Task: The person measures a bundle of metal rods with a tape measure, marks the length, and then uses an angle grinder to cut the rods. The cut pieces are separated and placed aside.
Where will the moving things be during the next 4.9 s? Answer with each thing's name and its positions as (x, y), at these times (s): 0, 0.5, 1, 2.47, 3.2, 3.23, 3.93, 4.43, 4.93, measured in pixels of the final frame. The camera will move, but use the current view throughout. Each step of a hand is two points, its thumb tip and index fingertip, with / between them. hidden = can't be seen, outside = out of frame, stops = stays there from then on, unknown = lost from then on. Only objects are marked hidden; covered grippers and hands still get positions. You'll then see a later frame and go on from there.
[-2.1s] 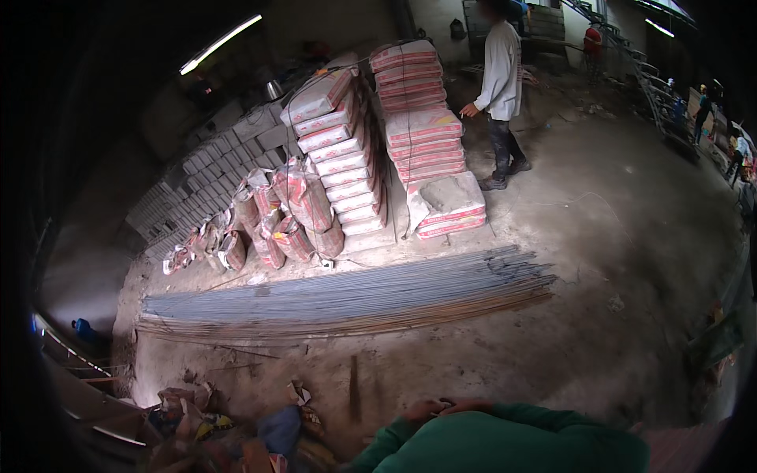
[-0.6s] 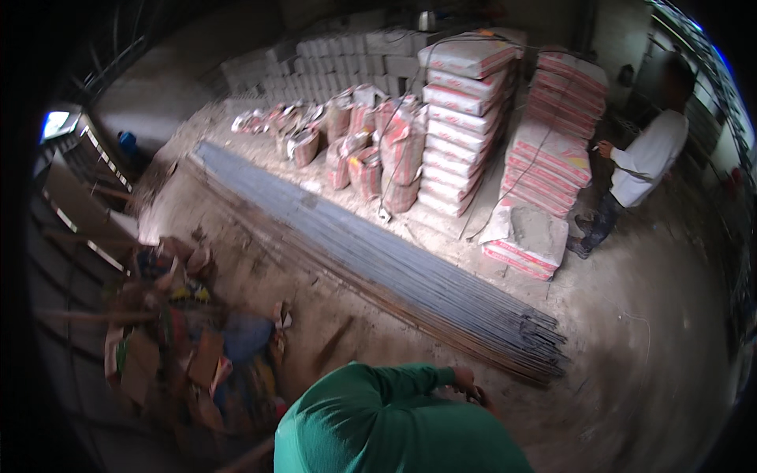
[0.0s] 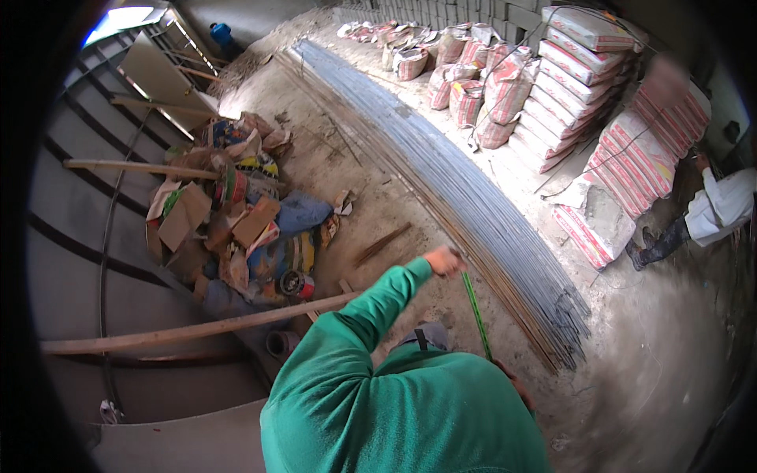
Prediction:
black tape measure with green blade: (457, 257) (400, 247) (391, 252) (310, 140) (322, 152) (322, 155) (321, 150) (325, 151) (313, 117)
long rusty metal rod: hidden hidden hidden (349, 138) (349, 138) (349, 138) (346, 141) (340, 124) (328, 154)
left hand: (463, 271)/(462, 269) (401, 229)/(404, 237) (391, 232)/(403, 236) (313, 133)/(317, 135) (326, 145)/(330, 148) (327, 148)/(330, 151) (324, 148)/(327, 151) (329, 148)/(332, 151) (321, 114)/(324, 117)
right hand: (497, 375)/(493, 361) (443, 303)/(445, 302) (386, 235)/(392, 238) (406, 213)/(407, 223) (351, 156)/(355, 161) (351, 156)/(355, 162) (373, 165)/(378, 164) (366, 158)/(369, 158) (337, 140)/(340, 147)

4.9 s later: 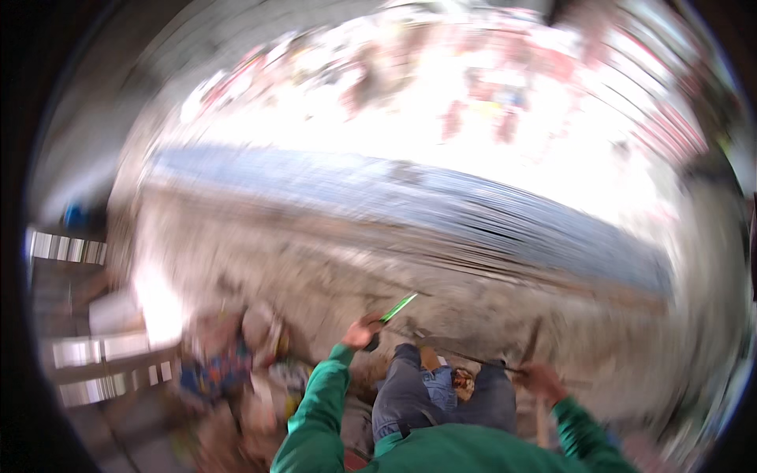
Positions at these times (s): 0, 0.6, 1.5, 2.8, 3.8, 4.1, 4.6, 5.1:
black tape measure with green blade: (371, 341) (537, 369) (657, 334) (649, 365) (627, 357) (619, 353) (625, 359) (670, 384)
long rusty metal rod: (408, 341) (610, 365) (639, 331) (622, 357) (614, 353) (604, 347) (613, 338) (613, 338)
left hand: (380, 328)/(385, 324) (556, 357)/(546, 365) (666, 325)/(659, 331) (651, 362)/(647, 363) (630, 352)/(627, 353) (623, 348)/(619, 347) (628, 352)/(626, 354) (672, 381)/(670, 386)
right hand: (516, 376)/(520, 375) (693, 393)/(697, 389) (713, 337)/(709, 334) (699, 359)/(697, 361) (661, 396)/(661, 395) (663, 391)/(663, 390) (662, 387)/(661, 388) (675, 375)/(671, 377)

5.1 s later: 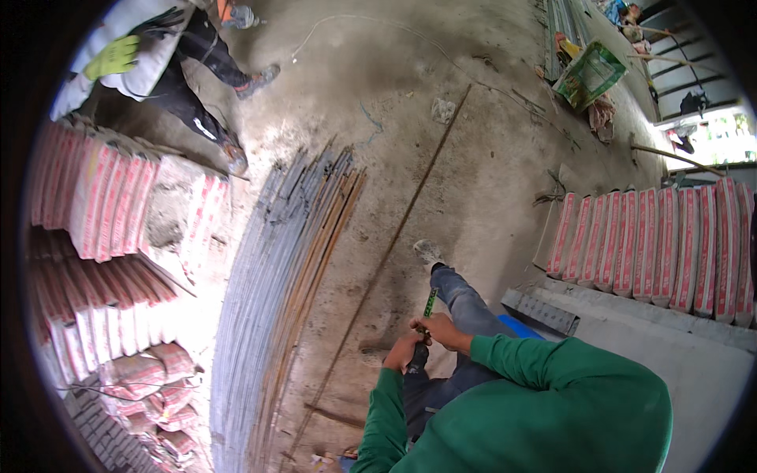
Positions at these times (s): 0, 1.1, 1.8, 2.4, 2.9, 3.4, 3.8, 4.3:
black tape measure with green blade: (419, 352) (402, 370) (433, 354) (441, 294) (445, 283) (444, 294) (416, 322) (374, 415)
left hand: (420, 336)/(429, 340) (406, 357)/(405, 356) (433, 327)/(433, 333) (446, 261)/(447, 274) (447, 252)/(450, 264) (448, 260)/(451, 269) (417, 306)/(419, 299) (377, 405)/(375, 412)
right hand: (417, 319)/(414, 331) (424, 272)/(427, 287) (467, 152)/(469, 159) (466, 145)/(469, 153) (467, 141)/(474, 149) (459, 151)/(455, 156) (466, 189)/(470, 203) (482, 267)/(484, 266)

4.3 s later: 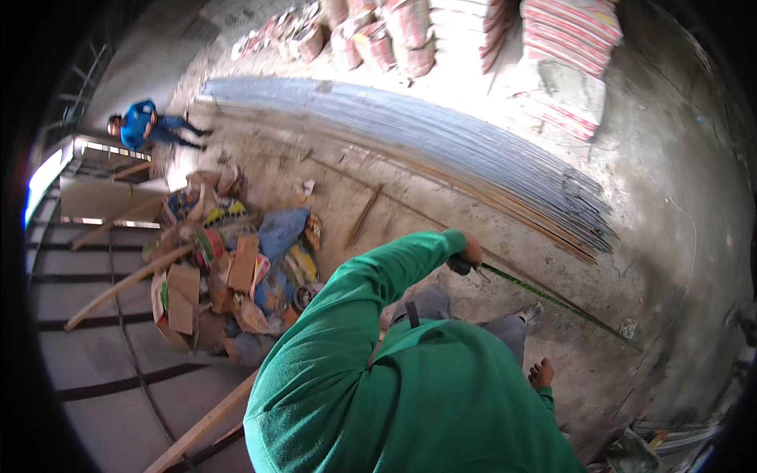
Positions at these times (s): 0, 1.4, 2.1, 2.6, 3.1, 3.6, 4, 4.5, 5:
black tape measure with green blade: (460, 264) (315, 157) (321, 159) (330, 165) (342, 165) stops
left hand: (475, 268)/(463, 265) (323, 159)/(324, 162) (331, 159)/(328, 165) (342, 166)/(339, 173) (353, 166)/(350, 173) (354, 162)/(351, 167) stops
right hand: (547, 358)/(541, 361) (408, 270)/(407, 276) (321, 251)/(323, 254) (372, 213)/(371, 215) (389, 199)/(387, 199) (375, 182)/(374, 179) stops

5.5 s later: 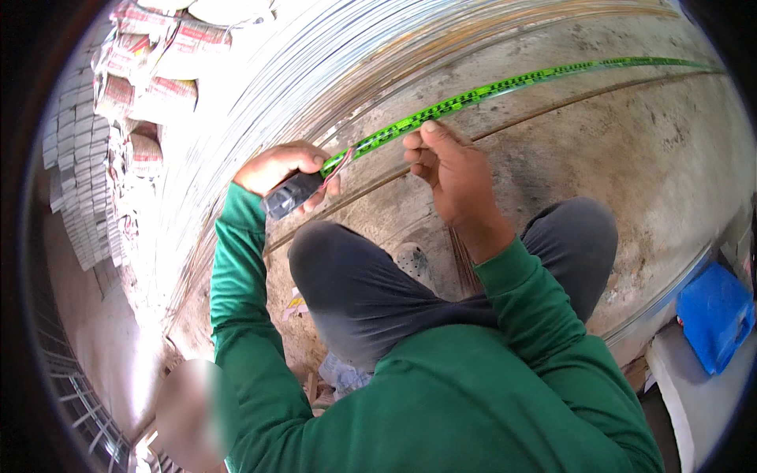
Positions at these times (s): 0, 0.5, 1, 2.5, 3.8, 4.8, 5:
black tape measure with green blade: (293, 193) (293, 190) (296, 190) (301, 191) (312, 190) (343, 193) (354, 192)
left hand: (321, 158)/(330, 188) (314, 161)/(327, 188) (314, 165)/(324, 191) (321, 165)/(331, 190) (319, 170)/(328, 193) (351, 173)/(359, 183) (367, 171)/(374, 182)
right hand: (431, 126)/(418, 129) (460, 122)/(442, 123) (479, 110)/(464, 111) (482, 109)/(470, 111) (501, 95)/(488, 100) (490, 118)/(482, 118) (495, 126)/(489, 126)

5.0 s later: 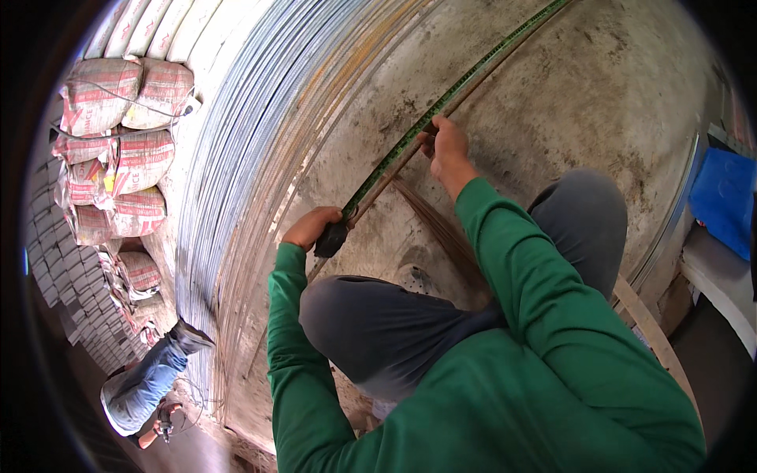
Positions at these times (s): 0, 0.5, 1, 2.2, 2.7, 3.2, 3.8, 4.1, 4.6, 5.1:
black tape measure with green blade: (331, 239) (348, 227) (355, 229) (346, 224) (348, 227) (351, 226) (348, 223) (344, 226) (302, 242) (287, 253)
left hand: (336, 214)/(347, 221) (355, 205)/(359, 214) (359, 209)/(361, 216) (353, 203)/(362, 211) (355, 205)/(362, 212) (357, 204)/(365, 213) (356, 204)/(364, 212) (353, 203)/(360, 211) (307, 213)/(313, 221) (284, 226)/(295, 231)
right hand: (437, 119)/(432, 121) (434, 134)/(432, 137) (431, 131)/(435, 132) (437, 129)/(433, 134) (437, 128)/(434, 133) (434, 128)/(433, 132) (433, 129)/(431, 132) (447, 122)/(443, 126) (458, 80)/(443, 87) (431, 73)/(423, 77)

